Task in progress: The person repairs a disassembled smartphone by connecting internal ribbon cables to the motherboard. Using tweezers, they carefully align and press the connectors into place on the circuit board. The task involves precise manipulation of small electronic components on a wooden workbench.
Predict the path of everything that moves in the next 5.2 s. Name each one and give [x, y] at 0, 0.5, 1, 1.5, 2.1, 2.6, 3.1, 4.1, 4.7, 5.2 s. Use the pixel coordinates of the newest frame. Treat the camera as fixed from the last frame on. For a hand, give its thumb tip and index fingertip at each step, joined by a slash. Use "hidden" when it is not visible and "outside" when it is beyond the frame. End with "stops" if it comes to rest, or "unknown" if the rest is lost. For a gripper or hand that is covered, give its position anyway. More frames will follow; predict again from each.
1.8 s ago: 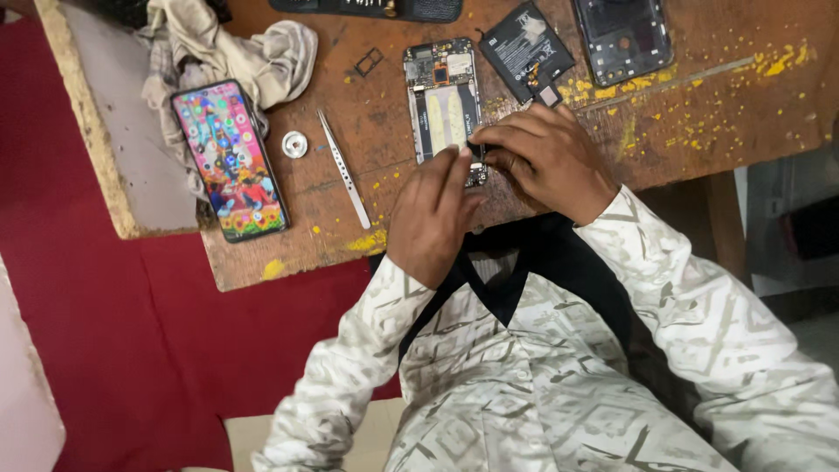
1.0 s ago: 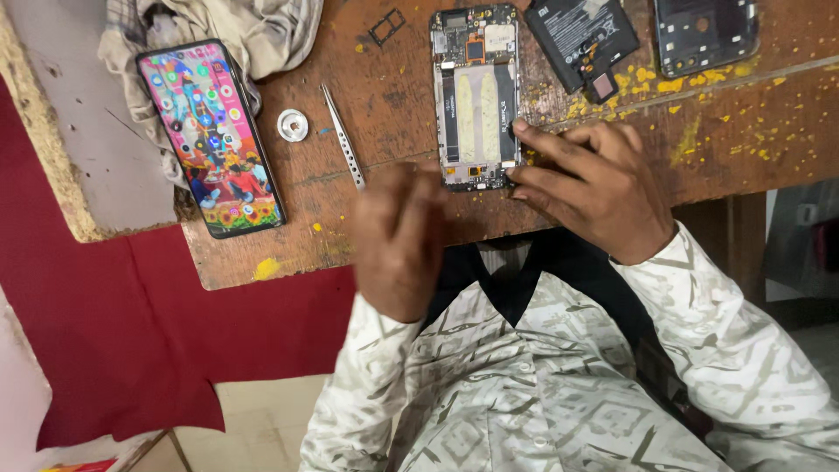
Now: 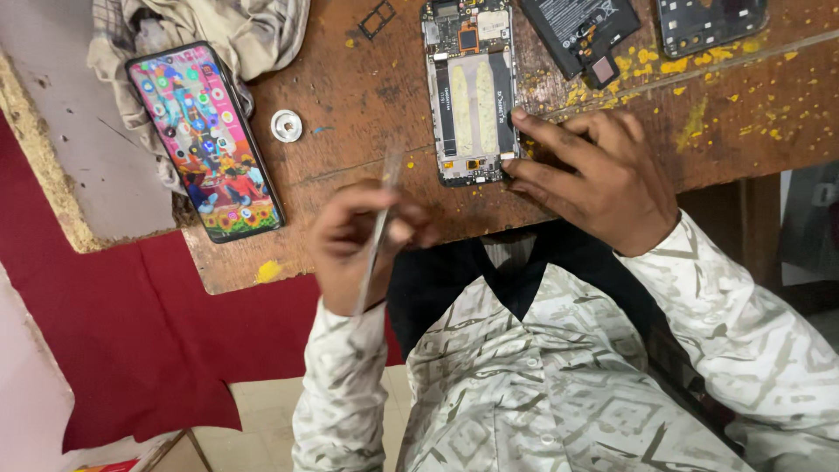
metal tweezers: [378, 229] [412, 183] [416, 184] [419, 185] [421, 184] [421, 181] [420, 191] [420, 204] [420, 208] [421, 211]
left hand: [398, 229]/[390, 195] [456, 178]/[449, 173] [462, 179]/[453, 175] [465, 182]/[454, 175] [466, 182]/[459, 176] [464, 179]/[459, 174] [464, 190]/[457, 180] [462, 200]/[456, 189] [457, 203]/[457, 195] [456, 205]/[456, 198]

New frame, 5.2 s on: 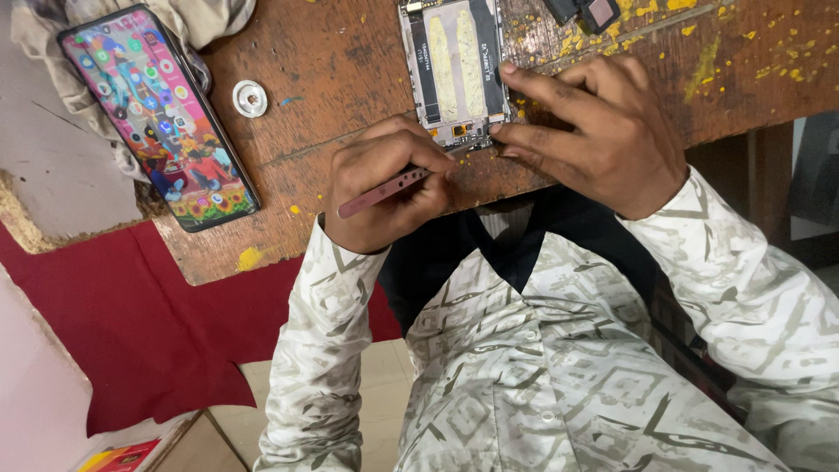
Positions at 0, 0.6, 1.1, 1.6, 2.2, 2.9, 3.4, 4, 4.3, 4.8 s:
metal tweezers: [406, 181] [406, 182] [405, 180] [406, 181] [406, 181] [412, 186] [417, 161] [402, 175] [403, 179] [405, 180]
left hand: [441, 174]/[439, 166] [439, 174]/[435, 167] [439, 175]/[436, 164] [442, 174]/[438, 167] [440, 174]/[440, 168] [444, 178]/[438, 173] [455, 163]/[441, 153] [440, 164]/[432, 158] stops

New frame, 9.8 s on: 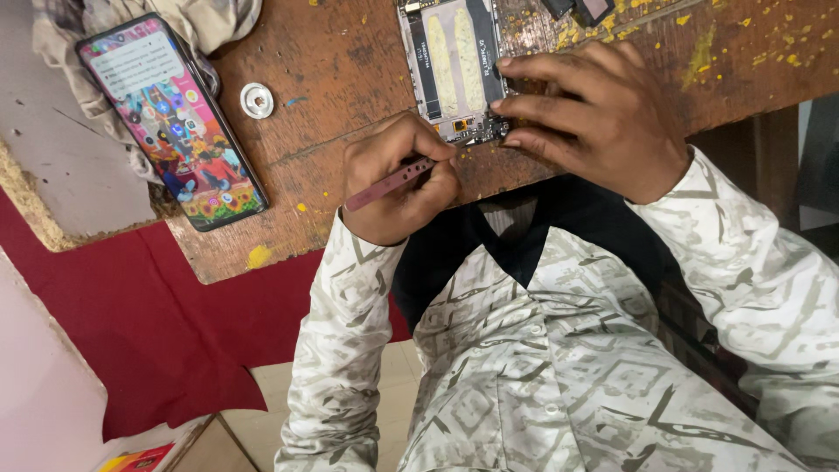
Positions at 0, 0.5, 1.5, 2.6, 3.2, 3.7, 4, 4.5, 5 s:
metal tweezers: [410, 172] [354, 150] [433, 164] [442, 158] [409, 159] [380, 189] [416, 170] [394, 123] [391, 122]
disassembled smartphone with exposed circuit board: [448, 46] [448, 46] [448, 46] [448, 46] [443, 60] [450, 65] [440, 66] [463, 42] [462, 43]
left hand: [445, 165]/[439, 157] [386, 133]/[369, 131] [457, 151]/[446, 123] [470, 150]/[462, 134] [425, 143]/[416, 116] [402, 159]/[385, 139] [459, 177]/[422, 124] [423, 137]/[411, 84] [421, 134]/[410, 80]
right hand: [505, 147]/[504, 111] [534, 117]/[531, 92] [521, 155]/[518, 123] [514, 157]/[521, 121] [536, 141]/[510, 119] [531, 137]/[505, 124] [534, 142]/[504, 125] [500, 144]/[489, 124] [505, 133]/[480, 122]

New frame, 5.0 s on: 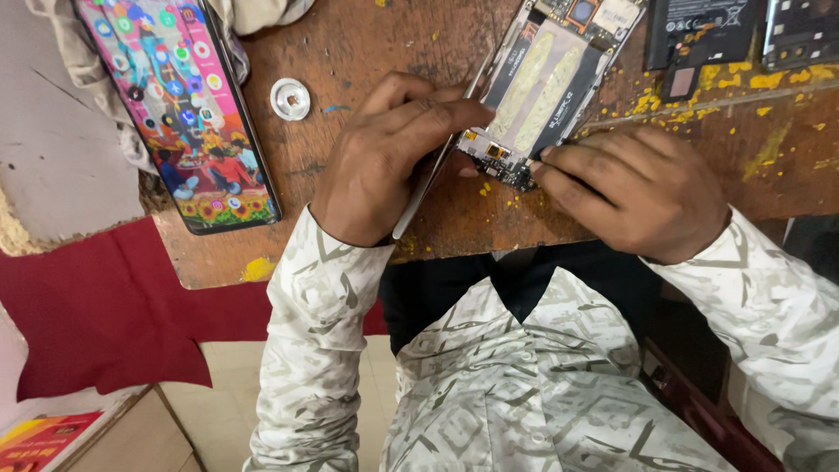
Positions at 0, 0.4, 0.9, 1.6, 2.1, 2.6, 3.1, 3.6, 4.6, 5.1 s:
metal tweezers: [443, 148] [405, 245] [468, 274] [472, 275] stops
left hand: [472, 166]/[479, 107] [431, 215]/[417, 182] [492, 239]/[479, 236] [495, 240]/[488, 236] stops
right hand: [565, 182]/[541, 165] [556, 197]/[541, 175] [550, 207]/[542, 175] [553, 203]/[541, 176] [555, 199]/[541, 177] [554, 200]/[542, 176] [556, 199]/[542, 176] [551, 198]/[542, 173] stops

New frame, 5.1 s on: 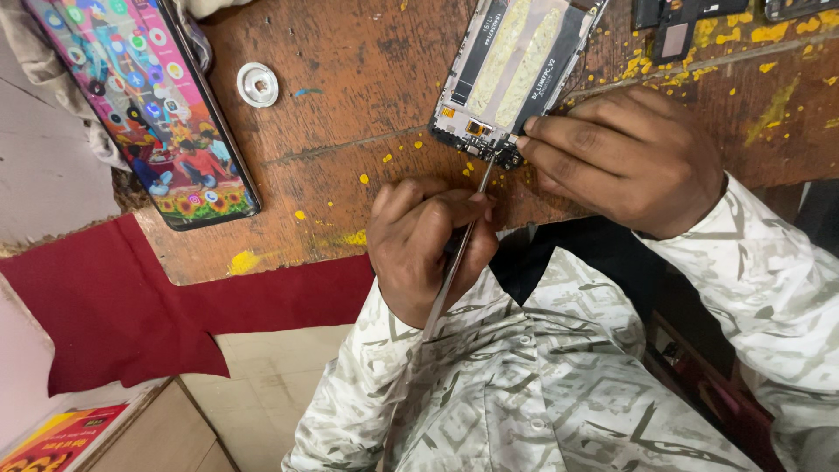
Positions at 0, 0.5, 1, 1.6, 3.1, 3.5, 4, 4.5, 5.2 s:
right hand: [535, 169]/[528, 140] [538, 166]/[527, 143] [541, 163]/[528, 140] [543, 162]/[528, 139] [552, 171]/[533, 143] [549, 170]/[537, 144] [553, 172]/[537, 141] [554, 168]/[538, 139] [552, 161]/[543, 134]

